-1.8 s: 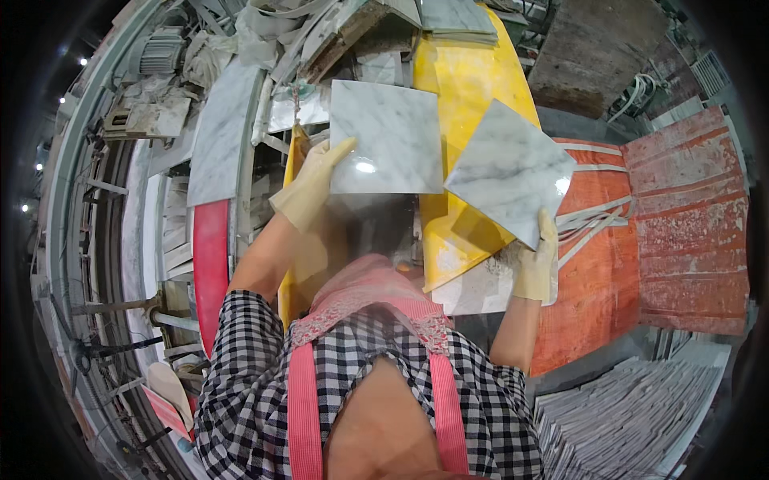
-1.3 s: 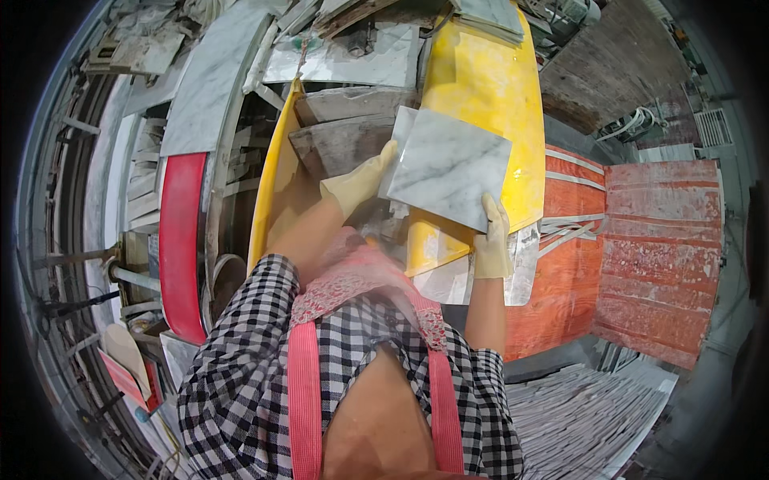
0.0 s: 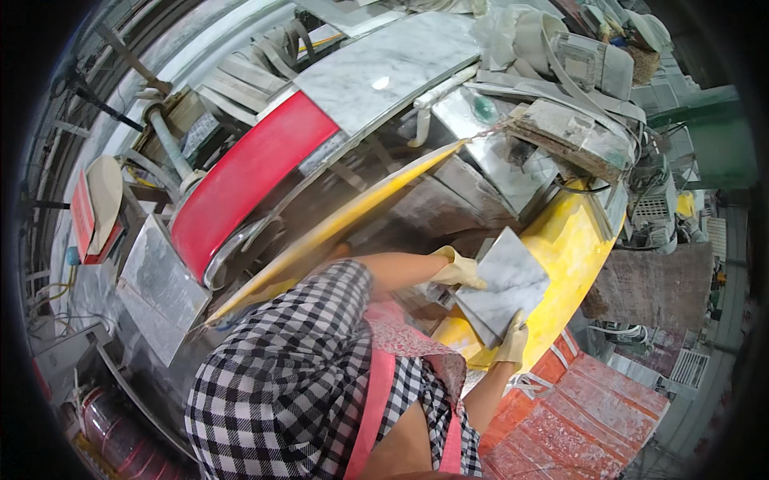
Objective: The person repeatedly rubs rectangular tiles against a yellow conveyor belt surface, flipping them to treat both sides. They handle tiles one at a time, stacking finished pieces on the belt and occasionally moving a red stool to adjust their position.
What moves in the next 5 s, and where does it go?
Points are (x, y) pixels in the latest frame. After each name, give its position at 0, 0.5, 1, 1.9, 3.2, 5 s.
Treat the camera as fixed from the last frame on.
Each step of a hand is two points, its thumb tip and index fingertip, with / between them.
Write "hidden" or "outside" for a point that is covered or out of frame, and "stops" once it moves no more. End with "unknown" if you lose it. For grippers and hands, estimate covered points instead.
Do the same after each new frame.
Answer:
stack of grey-white marble tiles: (502, 286) (501, 290) (497, 283) (493, 280) (488, 314) (500, 295)
grey-white marble tile: (345, 94) (345, 94) (345, 94) (350, 98) (508, 276) hidden
left hand: (486, 290)/(468, 284) (482, 294)/(473, 281) (394, 119)/(390, 103) (322, 115)/(325, 131) (489, 289)/(489, 298) (498, 275)/(501, 253)
right hand: (522, 308)/(510, 319) (518, 312)/(510, 316) (513, 310)/(512, 309) (510, 306)/(509, 309) (512, 306)/(510, 303) (504, 323)/(501, 327)

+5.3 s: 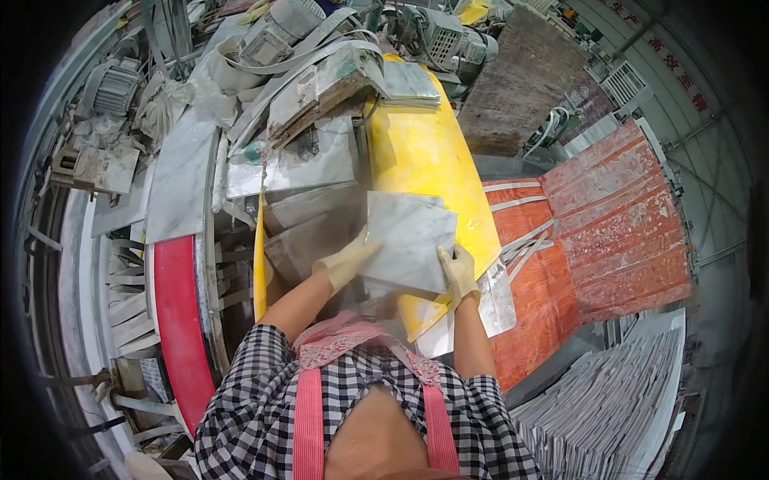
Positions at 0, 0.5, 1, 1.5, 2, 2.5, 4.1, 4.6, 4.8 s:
left hand: (385, 243)/(378, 224) (383, 241)/(380, 237) (378, 246)/(382, 253) (391, 259)/(395, 267) (388, 270)/(401, 259) (389, 255)/(395, 260) unknown
right hand: (438, 250)/(446, 257) (439, 244)/(450, 248) (441, 248)/(446, 258) (452, 251)/(455, 263) (455, 242)/(458, 262) (451, 247)/(451, 265) (458, 237)/(455, 258) (460, 237)/(460, 252) (456, 245)/(458, 255)

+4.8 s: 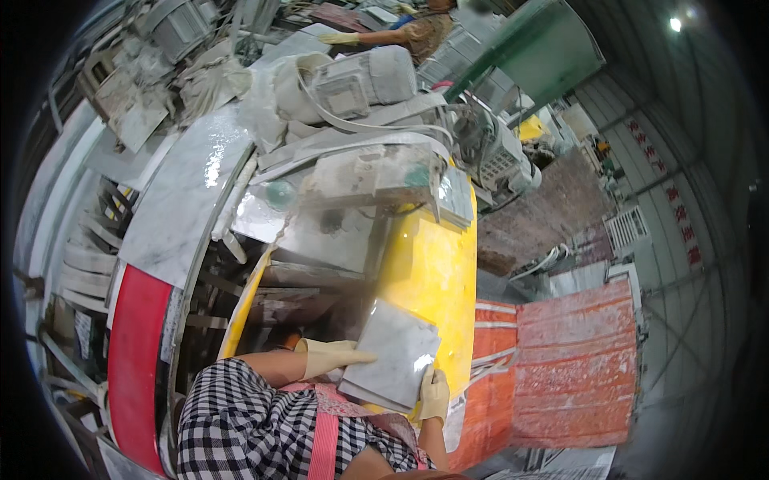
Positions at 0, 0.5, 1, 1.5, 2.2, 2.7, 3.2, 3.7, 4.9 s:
stack of grey-white marble tiles: (392, 355) (390, 353) (387, 355) (433, 328) (469, 195) (456, 181) (457, 183) (453, 180) (465, 176)
right hand: (431, 367)/(427, 373) (414, 373)/(419, 373) (410, 369)/(416, 370) (461, 344)/(450, 348) (496, 201)/(492, 213) (472, 191)/(475, 191) (477, 245)/(493, 231) (456, 228)/(472, 198) (466, 401)/(455, 385)

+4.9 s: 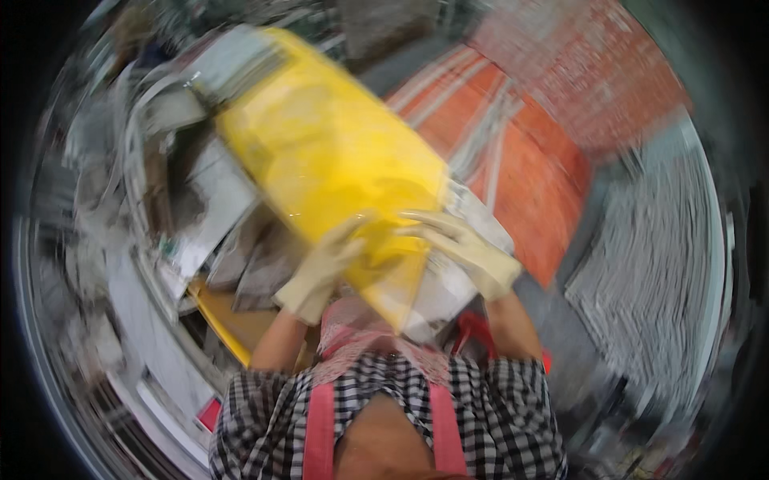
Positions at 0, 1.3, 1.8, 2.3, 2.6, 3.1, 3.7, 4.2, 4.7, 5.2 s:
wooden support beam: hidden (524, 266) (524, 266) (524, 266) (524, 266) (524, 266) (524, 266) (526, 274) (527, 281) (529, 288)
left hand: (358, 244)/(364, 221) (290, 286)/(301, 287) (378, 268)/(382, 265) (377, 299)/(375, 290) (381, 307)/(383, 296) (508, 275)/(505, 264) (538, 251)/(535, 251) (570, 229)/(567, 232) (590, 249)/(585, 250) (564, 268)/(563, 264)
right hand: (428, 233)/(404, 222) (458, 244)/(441, 250) (444, 226)/(445, 216) (434, 223)/(437, 211) (439, 215)/(442, 205) (532, 214)/(521, 213) (564, 342)/(558, 342) (595, 292)/(587, 293) (567, 299)/(559, 299) (517, 303)/(504, 303)

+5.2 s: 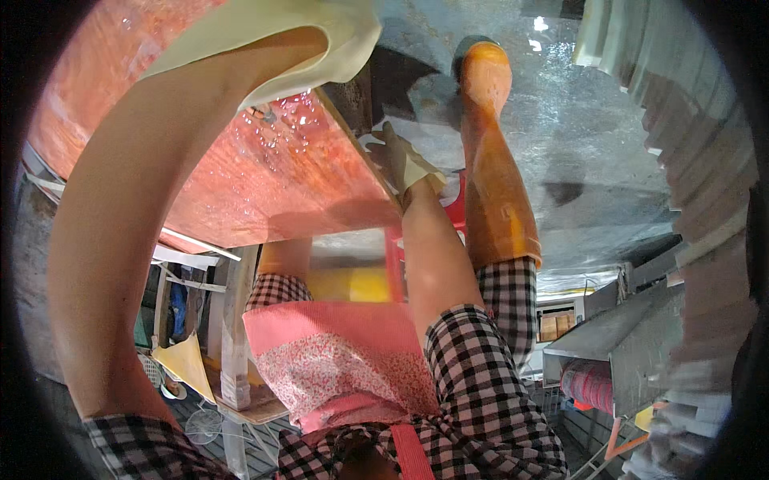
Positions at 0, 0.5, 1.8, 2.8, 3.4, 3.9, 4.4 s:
red plastic stool: (415, 234) (415, 234) (415, 234) (415, 234) (415, 234) (432, 261) (447, 286)
wooden support beam: (358, 110) (362, 98) (358, 45) (373, 66) hidden hidden hidden
left hand: (351, 27)/(335, 13) (340, 70)/(326, 59) (342, 88)/(330, 79) (370, 63)/(359, 45) (220, 290)/(226, 286) (249, 332)/(262, 330) (394, 295)/(395, 287)
right hand: (388, 121)/(372, 133) (380, 106)/(358, 109) (373, 74)/(372, 73) outside (551, 164)/(541, 165) (560, 328)/(584, 312) unknown

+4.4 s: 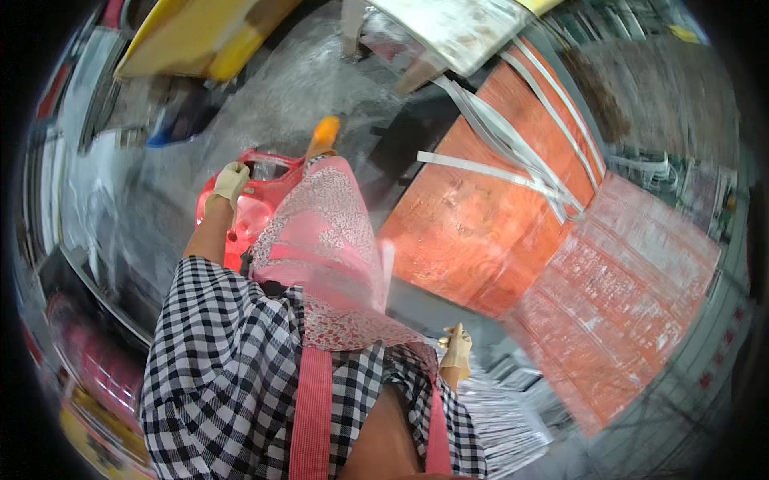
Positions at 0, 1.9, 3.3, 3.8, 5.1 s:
red plastic stool: (244, 214) (222, 159) hidden hidden hidden
left hand: (248, 164)/(252, 164) (245, 125)/(253, 120) outside outside unknown
right hand: (462, 319)/(448, 326) (466, 179)/(469, 194) outside outside outside

